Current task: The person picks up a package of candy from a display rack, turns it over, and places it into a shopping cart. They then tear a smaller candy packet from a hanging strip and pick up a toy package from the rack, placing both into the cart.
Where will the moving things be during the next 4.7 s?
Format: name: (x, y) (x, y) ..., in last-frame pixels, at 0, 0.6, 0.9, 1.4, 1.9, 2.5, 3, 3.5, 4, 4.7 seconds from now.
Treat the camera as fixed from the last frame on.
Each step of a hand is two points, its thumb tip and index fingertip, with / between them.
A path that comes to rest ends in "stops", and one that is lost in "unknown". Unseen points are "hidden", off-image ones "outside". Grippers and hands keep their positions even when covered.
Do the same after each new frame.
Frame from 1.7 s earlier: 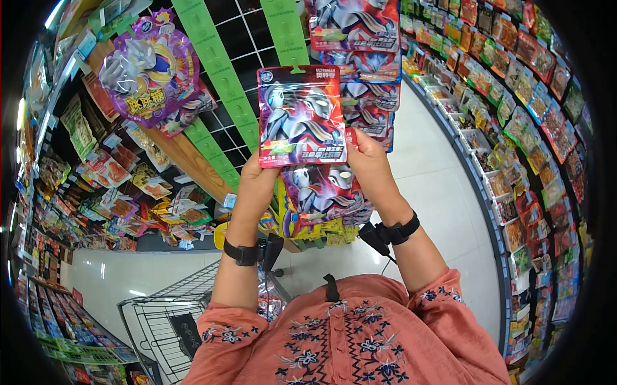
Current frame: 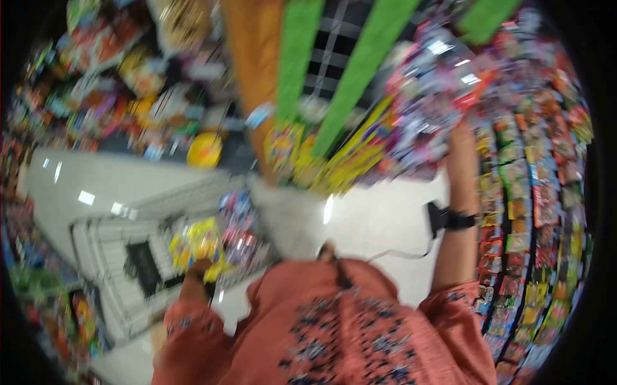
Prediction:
red Ultraman candy packet: (445, 69) (415, 74) (412, 74) (421, 64) (436, 40) (435, 38) (435, 39) (432, 54) (414, 66) (429, 60)
purple and red Ultraman candy packet: (424, 130) (424, 130) (424, 130) (433, 148) (445, 109) (447, 95) (440, 93) (436, 109) (432, 124) hidden
long yellow candy packet: (212, 262) (233, 270) (257, 279) (407, 308) (407, 308) (407, 308) (407, 308) (407, 308) (407, 308) (250, 254)
left hand: (220, 261)/(213, 261) (373, 96)/(376, 102) (404, 74)/(408, 85) (430, 60)/(433, 73) (455, 25)/(460, 36) (446, 17)/(457, 27) (451, 21)/(460, 30) (445, 37)/(450, 51) (413, 80)/(411, 87) (256, 243)/(256, 245)
right hand: (449, 127)/(445, 117) (451, 125)/(443, 118) (456, 127)/(446, 121) (460, 128)/(452, 124) (474, 97)/(467, 92) (481, 75)/(474, 72) (474, 74)/(469, 73) (470, 93)/(467, 90) (466, 123)/(457, 114) (352, 222)/(350, 222)

